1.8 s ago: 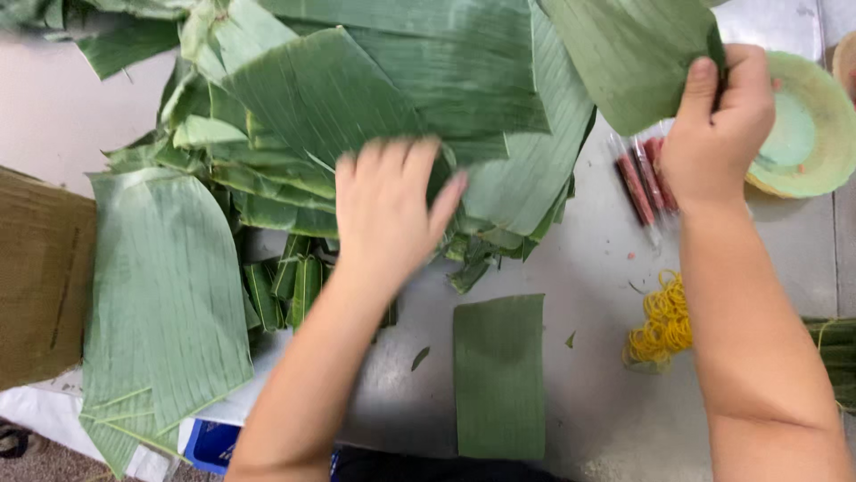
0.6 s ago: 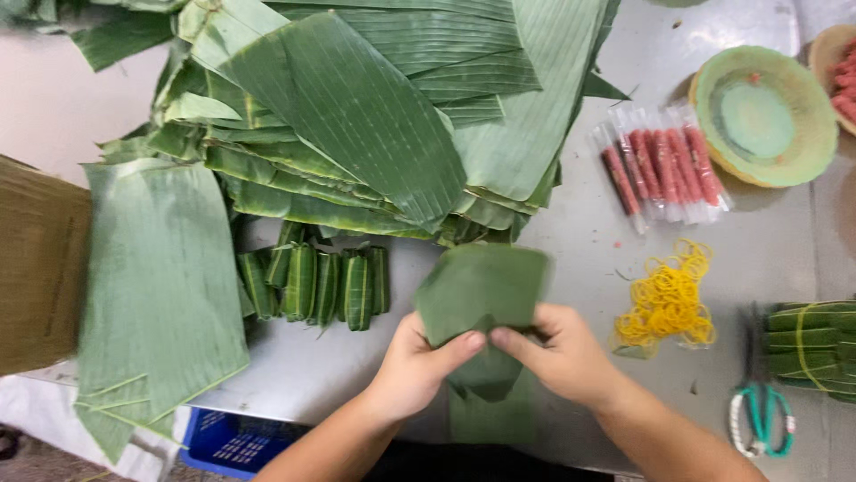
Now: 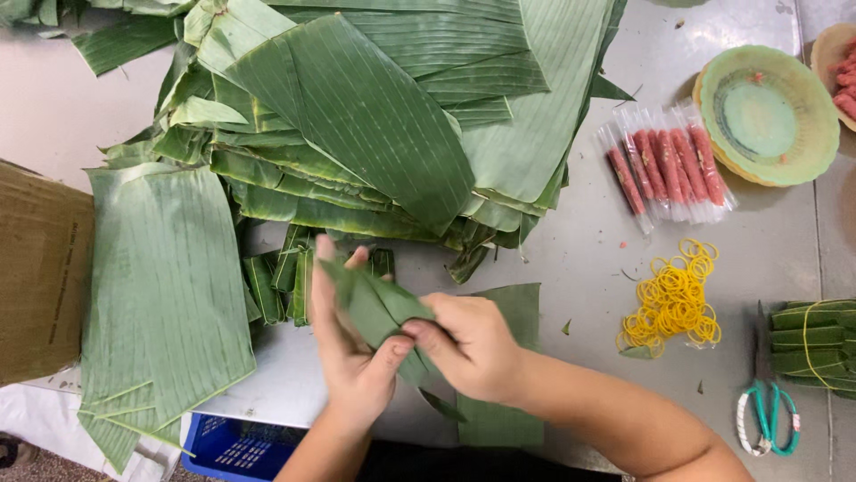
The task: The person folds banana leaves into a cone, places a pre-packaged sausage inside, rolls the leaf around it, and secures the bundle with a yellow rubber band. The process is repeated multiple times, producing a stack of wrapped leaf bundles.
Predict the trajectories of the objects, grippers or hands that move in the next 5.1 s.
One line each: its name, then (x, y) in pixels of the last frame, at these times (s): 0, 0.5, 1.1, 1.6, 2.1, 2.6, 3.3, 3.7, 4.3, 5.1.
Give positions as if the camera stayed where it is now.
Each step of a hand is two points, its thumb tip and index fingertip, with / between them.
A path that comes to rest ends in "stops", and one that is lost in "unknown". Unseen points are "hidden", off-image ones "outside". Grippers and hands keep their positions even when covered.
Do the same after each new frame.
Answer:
green banana leaf scrap: (385, 319) (318, 272) (349, 206) (451, 272) (334, 348) (373, 280) (392, 263) (448, 269) (461, 258) hidden
dark tapered banana leaf piece: (354, 120) (332, 113) (466, 236) (564, 309) (694, 255) (552, 330) (780, 304) (534, 284) (541, 318) (547, 355)
left hand: (393, 350)/(360, 308) (352, 288)/(364, 258) (426, 262)/(414, 228) (484, 313)/(468, 266) (348, 350)/(351, 350) (398, 303)/(414, 303) (414, 256)/(436, 252) (497, 312)/(510, 301) (473, 311)/(509, 299) (465, 329)/(527, 315)
right hand: (412, 323)/(411, 314) (402, 210)/(413, 176) (497, 340)/(480, 313) (524, 350)/(516, 329) (728, 258)/(718, 227) (556, 341)/(539, 302) (760, 269)/(719, 289) (501, 353)/(539, 282) (515, 334)/(508, 303) (511, 432)/(499, 390)

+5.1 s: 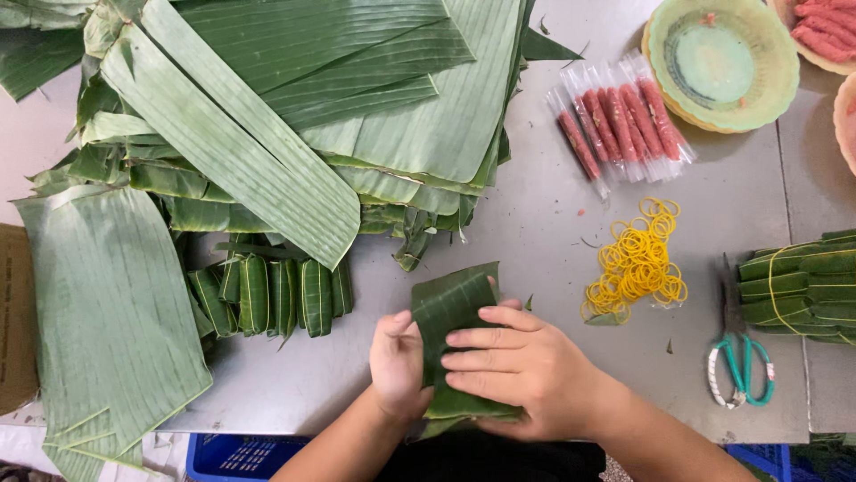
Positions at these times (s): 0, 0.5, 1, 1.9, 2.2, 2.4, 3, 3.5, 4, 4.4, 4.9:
dark tapered banana leaf piece: (461, 348) (486, 373) (458, 334) (475, 307) (479, 301) (482, 300) (483, 289) (476, 275) (469, 311) hidden hidden
rectangular banana leaf wrapper: (505, 297) (505, 297) (505, 297) (505, 297) (505, 297) (505, 297) (505, 297) (505, 297) (489, 296) (486, 290) (478, 300)
plastic-wrapped sausage: (578, 145) (578, 145) (573, 142) (480, 330) (488, 322) (486, 319) hidden hidden hidden hidden hidden
left hand: (418, 320)/(480, 298) (493, 358)/(495, 358) (472, 435)/(489, 369) (442, 334)/(428, 343) (466, 340)/(457, 324) (464, 357)/(465, 325) (475, 321)/(474, 303) (452, 397)/(469, 369) (473, 381)/(490, 361) (477, 314)/(472, 305) (475, 344)/(471, 324)
right hand: (467, 419)/(452, 379) (488, 327)/(502, 322) (581, 173)/(596, 171) (509, 340)/(521, 353) (499, 340)/(503, 326) (496, 361)/(497, 329) (494, 325)/(493, 303) (497, 309)/(491, 282) (495, 364)/(487, 326) (498, 329)/(502, 308) (491, 348)/(489, 321)

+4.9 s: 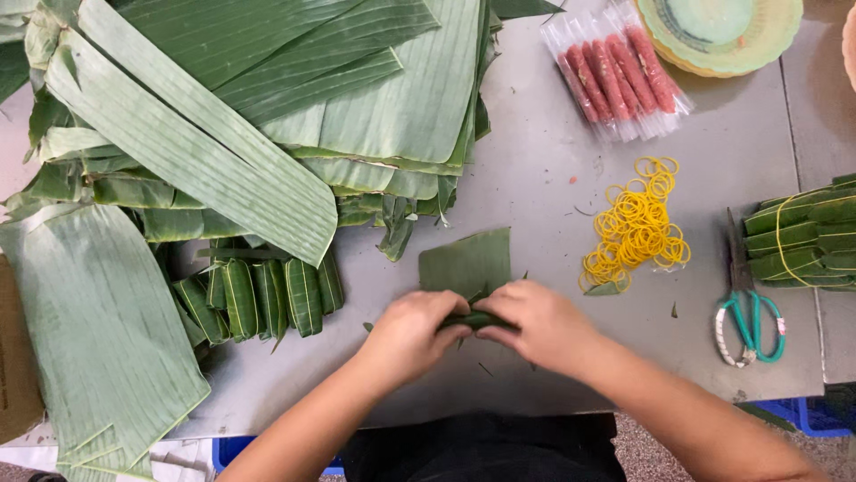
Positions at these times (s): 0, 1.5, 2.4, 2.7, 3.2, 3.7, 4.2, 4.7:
rectangular banana leaf wrapper: (467, 288) (451, 328) (477, 347) (475, 384) (484, 378) (496, 349) (515, 368) (486, 358)
left hand: (466, 334)/(460, 314) (462, 338)/(462, 298) (467, 373)/(483, 303) (457, 356)/(522, 345) (465, 373)/(521, 358) (504, 412)/(483, 298) (522, 411)/(505, 306) (497, 414)/(465, 300)
right hand: (484, 336)/(480, 308) (473, 343)/(464, 285) (471, 395)/(460, 343) (475, 362)/(471, 349) (479, 386)/(476, 355) (526, 304)/(503, 292) (522, 319)/(507, 317) (606, 219)/(609, 213)

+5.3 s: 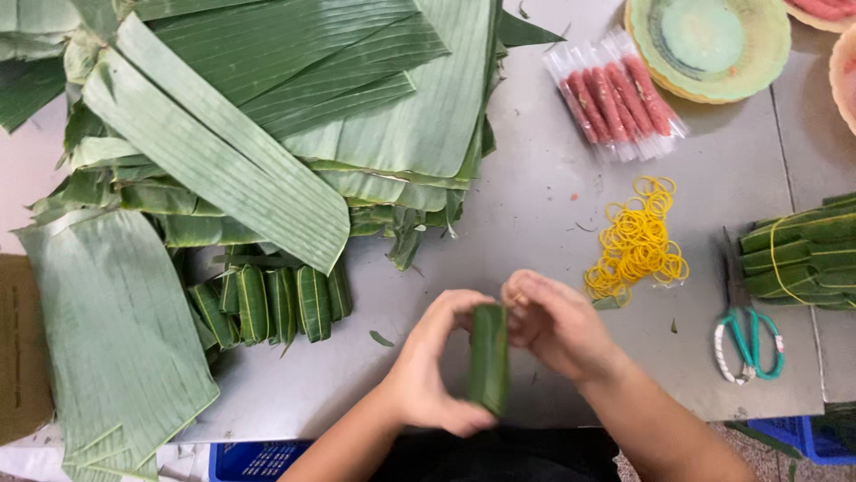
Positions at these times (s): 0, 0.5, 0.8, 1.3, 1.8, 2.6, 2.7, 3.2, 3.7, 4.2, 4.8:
rectangular banana leaf wrapper: (488, 357) (458, 319) (420, 324) (443, 315) (382, 412) (284, 321) stops
yellow rubber band: (508, 305) (455, 316) (460, 337) (447, 317) (394, 405) (290, 319) stops
stack of banana leaf sheets: (118, 337) (118, 337) (118, 337) (118, 337) (118, 337) (120, 321) (126, 326) (135, 327) (141, 331) (137, 325) outside
left hand: (499, 431)/(485, 301) (446, 346)/(459, 279) (460, 355)/(375, 274) (482, 356)/(415, 273) (394, 462)/(395, 334) (139, 335)/(54, 355) (140, 335)/(68, 360) (140, 346)/(39, 349) (157, 343)/(36, 329) (162, 339)/(70, 343) (11, 414)/outside
right hand: (528, 286)/(522, 304) (466, 368)/(468, 354) (579, 325)/(514, 330) (483, 356)/(462, 308) (449, 325)/(419, 337) (474, 315)/(457, 312) (468, 319)/(451, 314) (451, 314)/(436, 305) (431, 336)/(418, 326) (430, 340)/(417, 330) (376, 360)/(361, 317)

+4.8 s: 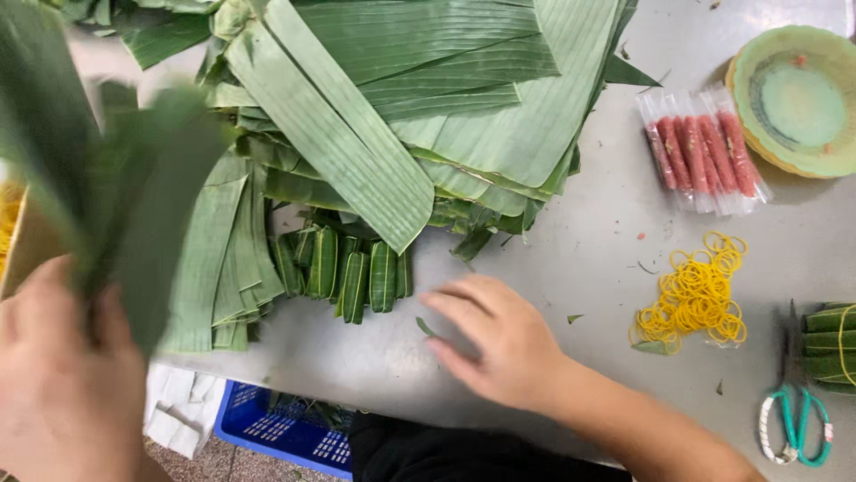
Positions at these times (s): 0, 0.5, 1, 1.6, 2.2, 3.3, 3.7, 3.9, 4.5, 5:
stack of banana leaf sheets: (107, 187) (340, 276) (520, 240) (617, 188) (560, 229) (459, 322) (332, 399) (277, 413) (238, 474) outside
teal-handled scissors: (794, 394) (794, 394) (794, 394) (794, 394) (794, 394) (756, 422) (444, 390) (392, 397) (353, 422) (323, 433)
left hand: (116, 315)/(78, 291) (145, 297)/(282, 247) (460, 258)/(494, 254) (564, 305)/(550, 200) (534, 237)/(534, 198) (424, 321)/(437, 295) (312, 430)/(320, 400) (284, 442)/(285, 391) outside/(249, 430) outside/(274, 453)
right hand: (434, 342)/(430, 297) (476, 280)/(462, 237) (560, 248)/(532, 243) (594, 280)/(628, 190) (540, 279)/(551, 233) (698, 439)/(721, 405) (455, 425)/(468, 374) (412, 400)/(431, 381) (368, 419)/(373, 396) (348, 447)/(351, 410)

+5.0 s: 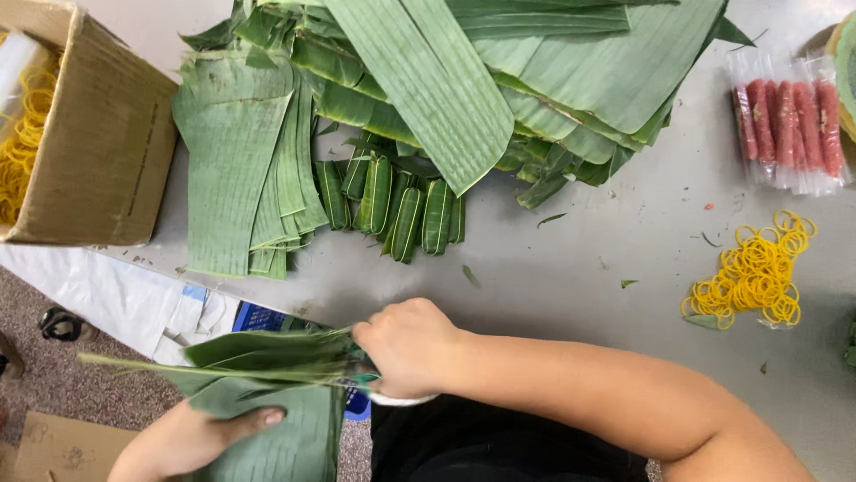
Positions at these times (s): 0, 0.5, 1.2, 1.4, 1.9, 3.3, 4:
stack of banana leaf sheets: (267, 415) (264, 406) (273, 403) (273, 437) (247, 332) (557, 296) (610, 281)
teal-handled scissors: (353, 364) (329, 377) (306, 390) (315, 381) (670, 358) outside outside
long pale split banana leaf: (421, 78) (421, 78) (421, 78) (421, 78) (421, 78) (408, 30) (422, 139)
left hand: (283, 420)/(294, 379) (278, 425)/(283, 386) (284, 425)/(289, 405) (284, 416)/(284, 402) (171, 299)/(169, 249) (449, 134)/(369, 38) (391, 169)/(429, 149)
right hand: (374, 383)/(379, 348) (339, 391)/(350, 364) (328, 409)/(351, 386) (334, 408)/(362, 382) (669, 384)/(689, 354) (576, 290)/(644, 239) (599, 154)/(602, 161)

